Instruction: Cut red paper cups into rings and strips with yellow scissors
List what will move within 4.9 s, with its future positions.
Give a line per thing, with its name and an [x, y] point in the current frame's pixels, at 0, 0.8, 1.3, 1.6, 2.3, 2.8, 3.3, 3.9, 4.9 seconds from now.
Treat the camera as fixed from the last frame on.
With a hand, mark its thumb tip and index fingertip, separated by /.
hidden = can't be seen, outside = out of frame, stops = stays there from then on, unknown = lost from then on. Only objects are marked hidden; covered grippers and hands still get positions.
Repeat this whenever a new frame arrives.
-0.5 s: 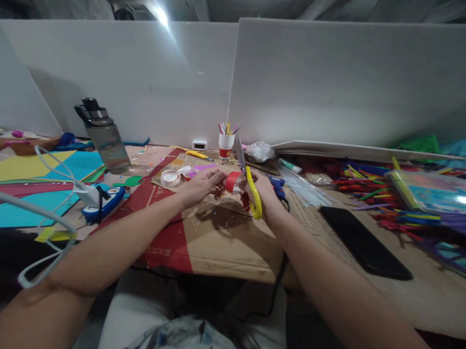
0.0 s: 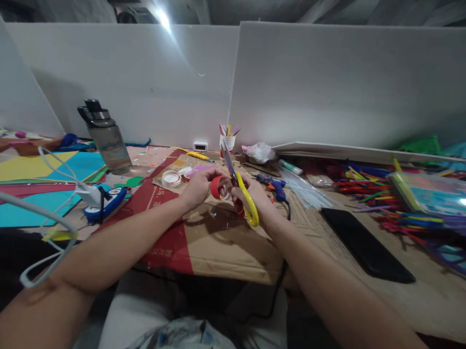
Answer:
yellow-handled scissors: [241, 187] [232, 188] stops
red paper cup ring: [221, 188] [205, 170] [205, 169] [203, 168] [202, 167] [201, 166] [200, 164] [203, 171] [201, 167]
left hand: [232, 180]/[225, 180] [211, 159]/[206, 161] [210, 157]/[204, 160] [214, 159]/[207, 161] [213, 162]/[205, 165] [215, 162]/[206, 164] [210, 158]/[207, 161] [210, 165]/[207, 169] [208, 162]/[204, 164]

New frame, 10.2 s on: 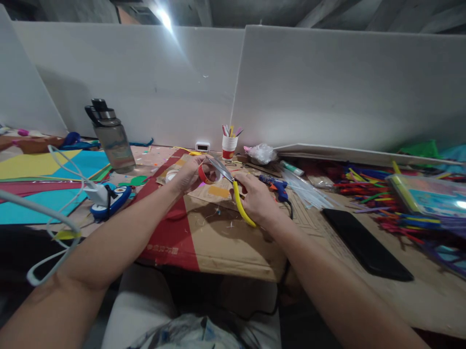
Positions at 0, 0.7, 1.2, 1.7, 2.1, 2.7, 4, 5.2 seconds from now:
left hand: [218, 170]/[212, 168] [218, 165]/[215, 163] [218, 171]/[214, 171] [217, 161]/[211, 161] [221, 164]/[212, 162] [223, 166]/[215, 163] stops

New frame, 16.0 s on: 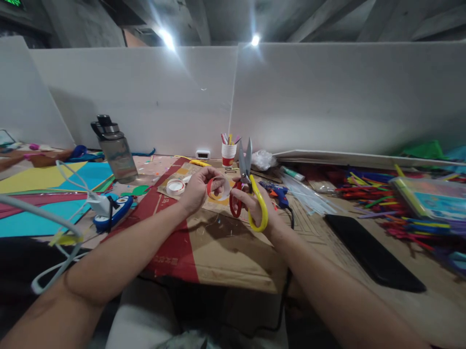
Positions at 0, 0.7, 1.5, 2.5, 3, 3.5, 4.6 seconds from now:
yellow-handled scissors: [248, 185] [244, 187] [233, 196] [232, 196] [232, 196] [233, 196] [238, 194]
red paper cup ring: [218, 189] [210, 185] [207, 180] [209, 181] [209, 182] [210, 182] [209, 173]
left hand: [228, 181]/[219, 178] [223, 182]/[214, 179] [214, 171]/[208, 172] [219, 173]/[210, 174] [219, 174]/[212, 174] [219, 174]/[211, 175] [208, 173]/[201, 169]
right hand: [230, 188]/[233, 182] [229, 187]/[233, 184] [224, 198]/[226, 193] [224, 198]/[227, 194] [224, 199]/[227, 193] [224, 198]/[228, 196] [233, 198]/[236, 193]

